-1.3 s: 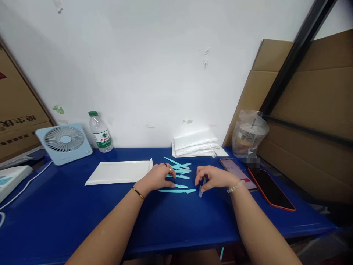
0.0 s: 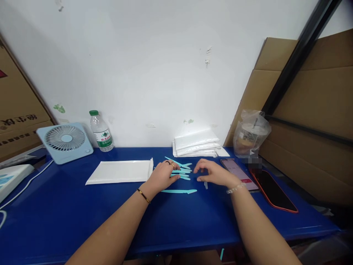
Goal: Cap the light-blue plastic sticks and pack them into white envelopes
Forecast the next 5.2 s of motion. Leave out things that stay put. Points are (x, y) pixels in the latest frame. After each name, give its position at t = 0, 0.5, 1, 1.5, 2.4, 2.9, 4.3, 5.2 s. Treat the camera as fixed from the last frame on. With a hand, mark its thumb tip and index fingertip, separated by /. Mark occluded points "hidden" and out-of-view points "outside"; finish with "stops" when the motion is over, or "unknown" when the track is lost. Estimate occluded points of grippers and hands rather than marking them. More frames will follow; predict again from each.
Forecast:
white padded envelope: (120, 171) (120, 171) (120, 171) (119, 173) (118, 174) (128, 177) stops
bunch of light-blue plastic sticks: (180, 169) (180, 169) (180, 169) (172, 172) (167, 174) (182, 177) (187, 186) (190, 193)
small clear plastic cap: (206, 185) (198, 188) (191, 187) hidden hidden hidden hidden hidden
left hand: (180, 178)/(180, 174) (180, 191)/(178, 189) (180, 188)/(180, 182) (134, 182)/(142, 165) (134, 179)/(138, 164) (176, 196)/(173, 168) (182, 190)/(182, 185) (206, 193)/(198, 197)
right hand: (198, 181)/(195, 175) (199, 190)/(199, 188) (192, 190)/(191, 183) (181, 183)/(178, 164) (185, 177)/(182, 172) (197, 169)/(195, 160) (195, 191)/(192, 188) (183, 176)/(180, 166)

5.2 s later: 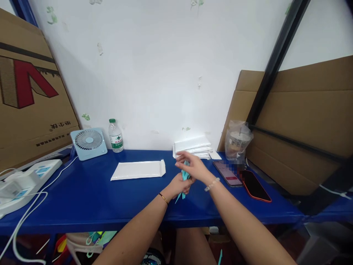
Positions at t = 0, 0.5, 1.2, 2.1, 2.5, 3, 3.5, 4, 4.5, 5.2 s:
white padded envelope: (138, 170) (138, 170) (149, 167) (158, 163) (156, 170) (152, 154) (150, 151) (148, 148) stops
white padded envelope: (192, 142) (192, 142) (192, 142) (192, 142) (192, 142) (192, 142) (192, 142) (189, 145) (171, 157) (169, 143)
bunch of light-blue plastic sticks: (184, 179) (196, 172) (196, 158) hidden hidden hidden hidden hidden hidden hidden
left hand: (195, 179)/(190, 183) (190, 193)/(188, 184) (156, 174)/(162, 161) (164, 158)/(169, 151) (163, 169)/(157, 155) (145, 160)/(142, 153) (138, 150)/(134, 146) (155, 155)/(158, 152) (165, 151)/(169, 142) (169, 131)/(167, 126)
right hand: (179, 164)/(177, 159) (193, 161)/(193, 167) (198, 146)/(194, 152) (171, 146)/(170, 144) (176, 166)/(173, 163) (176, 149)/(177, 151) (180, 148)/(175, 144) (197, 139)/(193, 137) (180, 159)/(176, 156) (184, 155)/(181, 164)

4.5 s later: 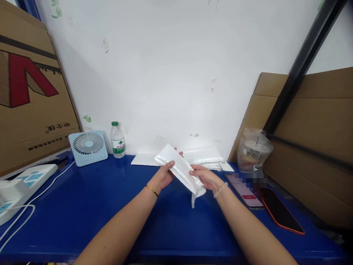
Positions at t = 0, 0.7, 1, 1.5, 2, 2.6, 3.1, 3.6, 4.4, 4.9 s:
white padded envelope: (180, 170) (179, 153) (161, 160) (155, 160) (166, 170) (160, 171) (127, 180) (125, 183) stops
bunch of light-blue plastic sticks: hidden (192, 180) (189, 181) (185, 187) (185, 192) (191, 190) (186, 189) (181, 197) (187, 195) (187, 195)
left hand: (174, 163)/(178, 152) (182, 140)/(177, 134) (158, 148)/(155, 142) (141, 144)/(143, 140) unknown
right hand: (190, 172)/(186, 168) (194, 167)/(190, 177) (198, 169)/(198, 179) (192, 173)/(193, 177) (183, 183)/(182, 174) (183, 186)/(182, 184) (195, 190)/(187, 177) (183, 198)/(184, 184) (199, 182)/(200, 183) (198, 180)/(199, 181)

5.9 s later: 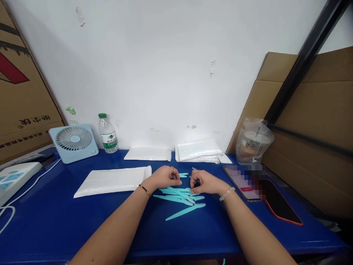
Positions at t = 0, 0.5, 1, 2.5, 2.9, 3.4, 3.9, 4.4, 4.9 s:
left hand: (180, 184)/(178, 182) (179, 177)/(177, 178) (177, 180)/(177, 170) (181, 192)/(179, 188) (175, 181)/(173, 181) (180, 190)/(176, 189) (185, 192)/(182, 187) (177, 188)/(177, 179) (179, 185)/(175, 184)
right hand: (192, 191)/(194, 188) (194, 180)/(197, 181) (197, 181)/(195, 170) (193, 190)/(193, 185) (199, 180)/(201, 179) (191, 192)/(193, 190) (197, 200)/(198, 195) (198, 181)/(199, 180) (192, 186)/(194, 189)

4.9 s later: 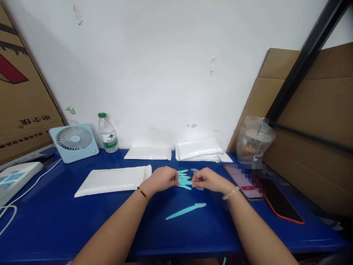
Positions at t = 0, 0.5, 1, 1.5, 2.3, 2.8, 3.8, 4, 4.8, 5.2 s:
bunch of light-blue plastic sticks: (183, 180) (183, 180) (180, 180) (179, 197) stops
light-blue plastic stick: hidden hidden hidden hidden (180, 164) (181, 168) (179, 171) stops
left hand: (179, 184)/(176, 183) (187, 196)/(184, 190) (182, 188)/(179, 172) (181, 182)/(180, 178) (177, 167)/(176, 172) (178, 169)/(177, 174) (176, 174)/(174, 175) (176, 174)/(174, 174) (179, 186)/(177, 187) (178, 182)/(177, 184)
right hand: (193, 185)/(194, 188) (199, 206)/(199, 201) (202, 180)/(202, 178) (196, 172)/(194, 170) (198, 162)/(196, 161) (196, 164)/(193, 164) (193, 171)/(191, 172) (192, 170)/(190, 171) (199, 177)/(199, 177) (195, 176)/(197, 177)

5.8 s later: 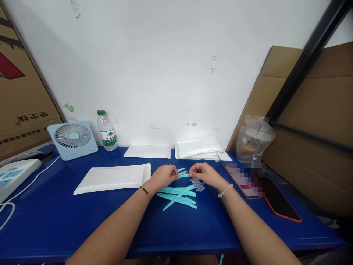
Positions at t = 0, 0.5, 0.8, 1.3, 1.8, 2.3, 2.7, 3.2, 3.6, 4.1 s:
left hand: (179, 176)/(177, 177) (184, 190)/(180, 190) (180, 178)/(178, 181) (180, 176)/(178, 178) (180, 190)/(178, 189) (179, 170)/(176, 173) (179, 168)/(177, 172) (180, 170)/(178, 173) (178, 168)/(175, 171) (181, 173)/(175, 178)
right hand: (190, 174)/(190, 176) (197, 176)/(198, 177) (198, 173)/(199, 174) (191, 176)/(192, 177) (197, 178)/(197, 179) (200, 160)/(200, 162) (198, 160)/(199, 163) (194, 163)/(193, 167) (198, 184)/(198, 183) (200, 164)/(199, 165)

